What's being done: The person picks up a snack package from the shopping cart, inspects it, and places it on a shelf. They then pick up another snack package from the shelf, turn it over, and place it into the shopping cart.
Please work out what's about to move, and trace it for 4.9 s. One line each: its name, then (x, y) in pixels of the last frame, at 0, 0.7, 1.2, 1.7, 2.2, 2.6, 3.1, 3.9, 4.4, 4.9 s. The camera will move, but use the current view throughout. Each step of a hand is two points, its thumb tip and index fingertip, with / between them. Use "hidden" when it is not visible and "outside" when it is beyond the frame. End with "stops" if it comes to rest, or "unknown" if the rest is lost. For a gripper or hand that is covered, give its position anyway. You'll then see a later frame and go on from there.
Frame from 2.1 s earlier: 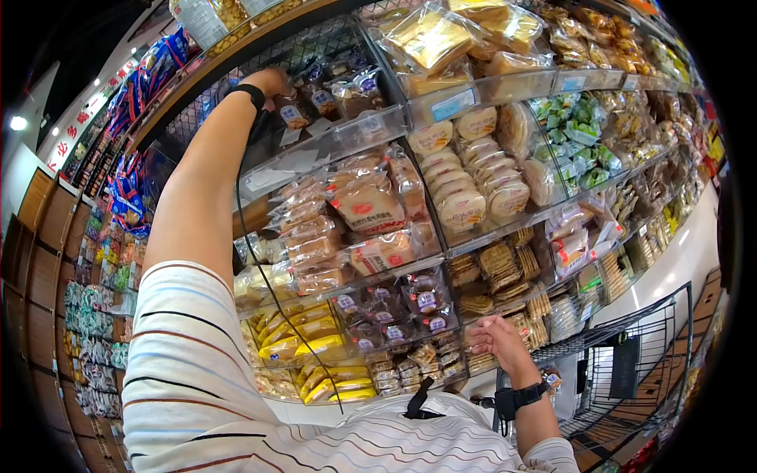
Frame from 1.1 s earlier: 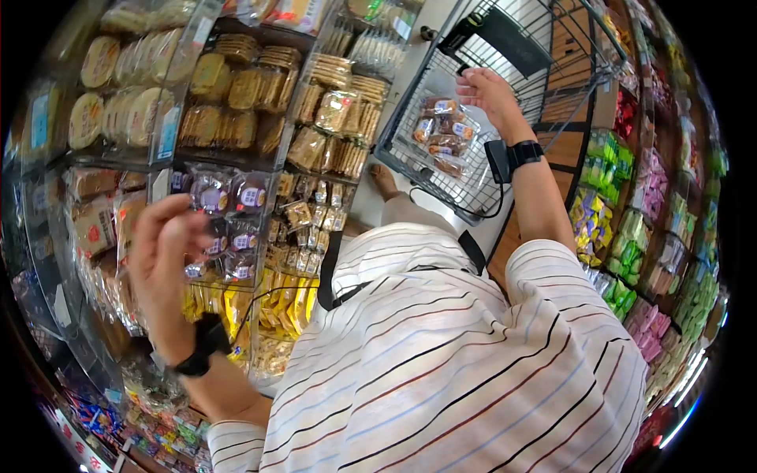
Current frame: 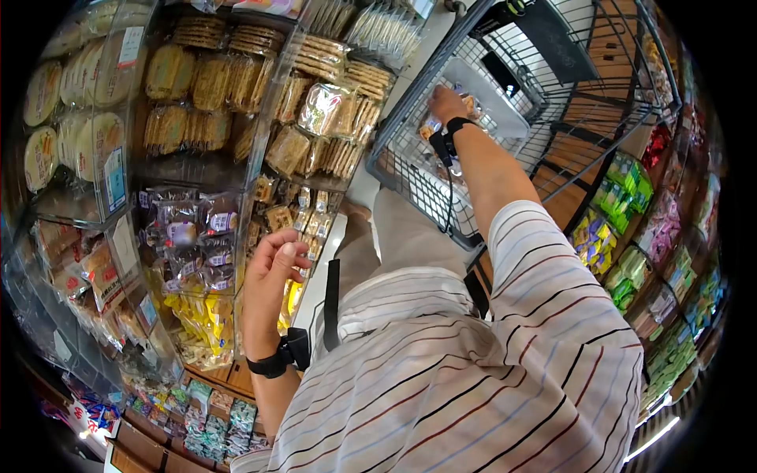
brown walnut cake packet: (459, 103) (476, 147) (196, 369) (149, 396) (140, 418) (140, 413) (146, 428) hidden (19, 279) (20, 275)
left hand: (290, 245)/(296, 237) (233, 263)/(243, 243) (168, 352)/(181, 307) (144, 392)/(132, 358) (142, 382)/(142, 374) (139, 389)/(139, 365) (125, 420)/(117, 396) unknown
right hand: (431, 100)/(436, 94) (507, 131)/(499, 127) (222, 332)/(224, 311) (129, 375)/(114, 343) (118, 427)/(100, 397) (102, 407)/(106, 394) (104, 410)/(108, 400) (58, 381)/(60, 367) (84, 304)/(92, 293) (103, 284)/(112, 275)

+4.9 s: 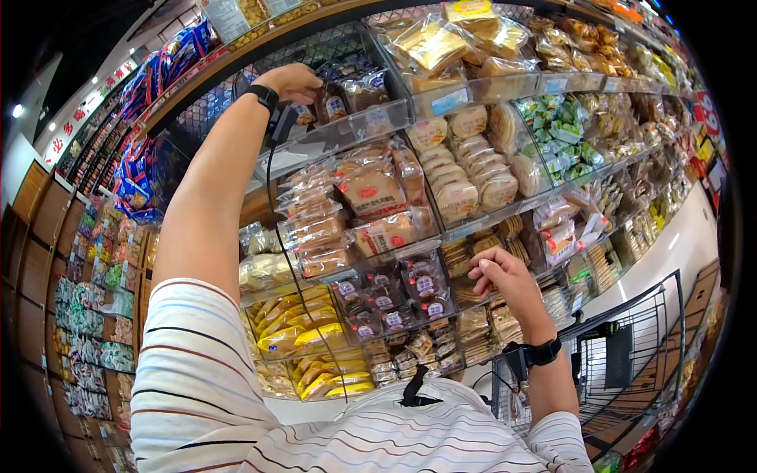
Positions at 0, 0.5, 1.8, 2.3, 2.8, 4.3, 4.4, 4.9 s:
brown walnut cake packet: (332, 102) hidden hidden hidden hidden (299, 149) hidden hidden
brown walnut cake packet: hidden hidden (501, 407) (524, 397) (552, 379) (401, 244) (348, 190) (306, 99)
left hand: (320, 81)/(317, 82) (334, 74)/(333, 68) (512, 344)/(506, 343) (520, 353)/(513, 352) (547, 393)/(560, 350) (363, 253)/(368, 230) (313, 191)/(317, 170) (309, 86)/(293, 77)
right hand: (485, 262)/(475, 263) (522, 287)/(514, 286) (502, 424)/(509, 425) (541, 400)/(539, 402) (587, 381)/(581, 377) (466, 273)/(462, 277) (469, 260)/(461, 264) (489, 271)/(484, 274)

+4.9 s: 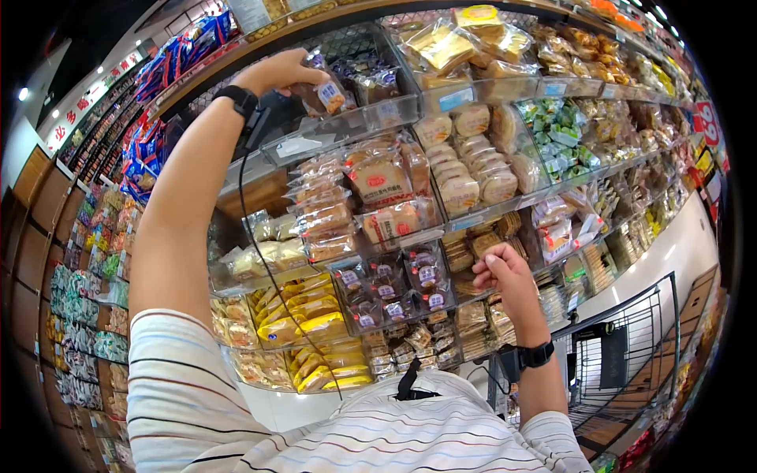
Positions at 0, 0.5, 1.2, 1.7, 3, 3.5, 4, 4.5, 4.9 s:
brown walnut cake packet: (323, 90) (345, 113) stops
brown walnut cake packet: (526, 388) (526, 388) (526, 388) (526, 388) (538, 391) (567, 351) (488, 290) (415, 252) (344, 177)
left hand: (328, 77)/(311, 68) (344, 100)/(337, 85) (351, 68)/(344, 54) (480, 294)/(477, 300) (515, 359)/(508, 362) (537, 324)/(536, 328) (475, 291)/(483, 282) (384, 261)/(391, 246) (303, 196)/(317, 178)
right hand: (492, 256)/(486, 259) (499, 273)/(496, 276) (523, 285)/(518, 288) (585, 331)/(578, 332) (544, 395)/(543, 396) (592, 367)/(591, 361) (537, 292)/(531, 294) (460, 242)/(458, 233) (373, 147)/(373, 146)

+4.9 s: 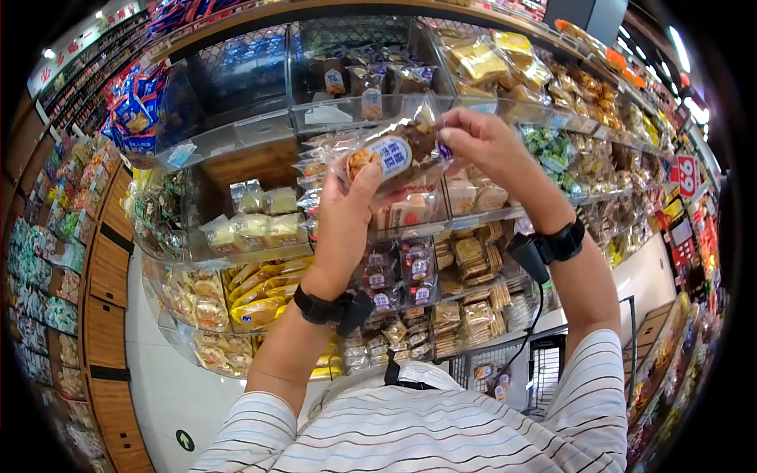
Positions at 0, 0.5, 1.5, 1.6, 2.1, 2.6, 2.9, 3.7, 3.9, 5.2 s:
brown walnut cake packet: (393, 155) (328, 31) (326, 83) (324, 84) hidden hidden hidden hidden hidden hidden
brown walnut cake packet: (504, 387) (504, 387) (504, 387) (504, 387) (504, 387) (504, 387) (504, 387) (495, 389) (506, 386) (465, 317)
left hand: (371, 162)/(372, 149) (305, 170)/(316, 162) (310, 238)/(320, 234) (315, 242)/(325, 239) unknown
right hand: (445, 132)/(436, 132) (360, 2)/(359, 7) (332, 50)/(336, 51) (332, 50)/(337, 51) unknown

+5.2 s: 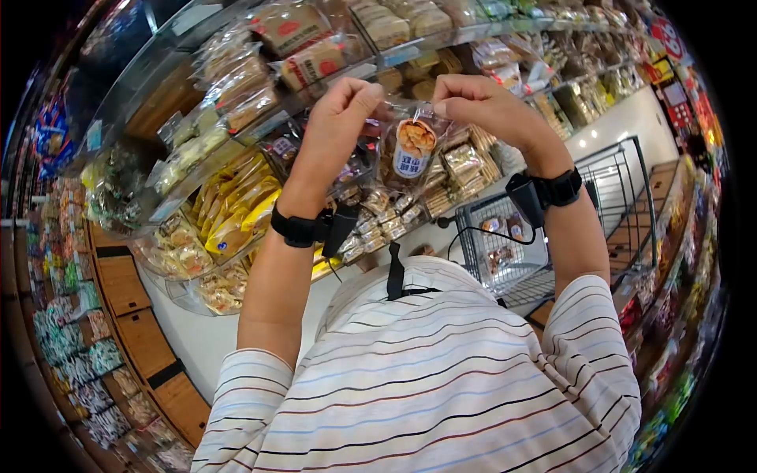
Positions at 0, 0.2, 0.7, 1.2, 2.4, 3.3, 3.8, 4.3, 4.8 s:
brown walnut cake packet: (410, 147) (388, 125) (290, 78) (260, 82) outside outside outside (196, 0) outside
left hand: (377, 88)/(383, 100) (316, 94)/(339, 97) (246, 123)/(262, 100) (216, 94)/(223, 72) (189, 172)/(200, 160) (202, 188)/(214, 180) (200, 190)/(213, 183) (208, 195)/(220, 189) (217, 195)/(228, 188)
right hand: (439, 107)/(443, 116) (419, 73)/(423, 85) (360, 44)/(356, 49) (243, 7)/outside outside outside outside outside outside

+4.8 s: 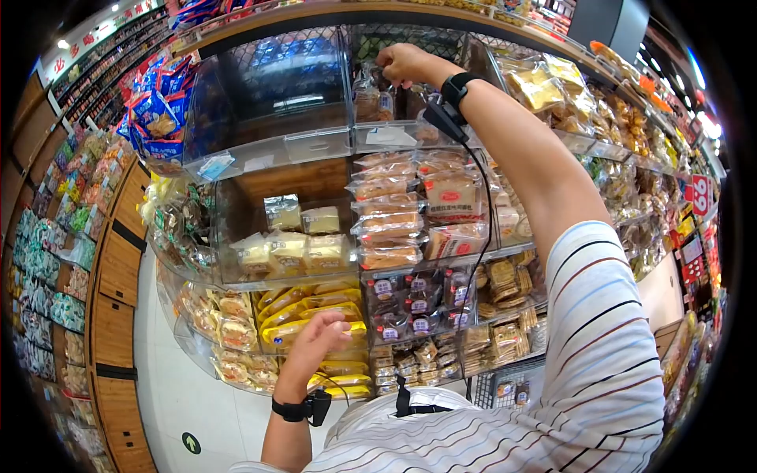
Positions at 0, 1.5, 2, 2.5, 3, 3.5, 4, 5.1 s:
brown walnut cake packet: hidden (390, 101) (396, 103) (389, 108) (390, 98) (385, 103) (388, 98) (537, 156)
brown walnut cake packet: (374, 97) (365, 106) (365, 100) (361, 105) (362, 96) (361, 102) (362, 104) (523, 146)
left hand: (338, 324)/(342, 317) (367, 94)/(362, 89) (363, 84)/(376, 70) (368, 77)/(377, 73) (360, 67)/(363, 61) (360, 81)/(360, 77) (363, 87)/(360, 81) (493, 311)/(492, 306)
right hand: (385, 69)/(378, 65) (405, 76)/(401, 81) (394, 91)/(393, 96) (380, 97)/(383, 101) (401, 65)/(398, 72) (394, 76)/(396, 80) (389, 63)/(391, 69) (559, 304)/(549, 301)

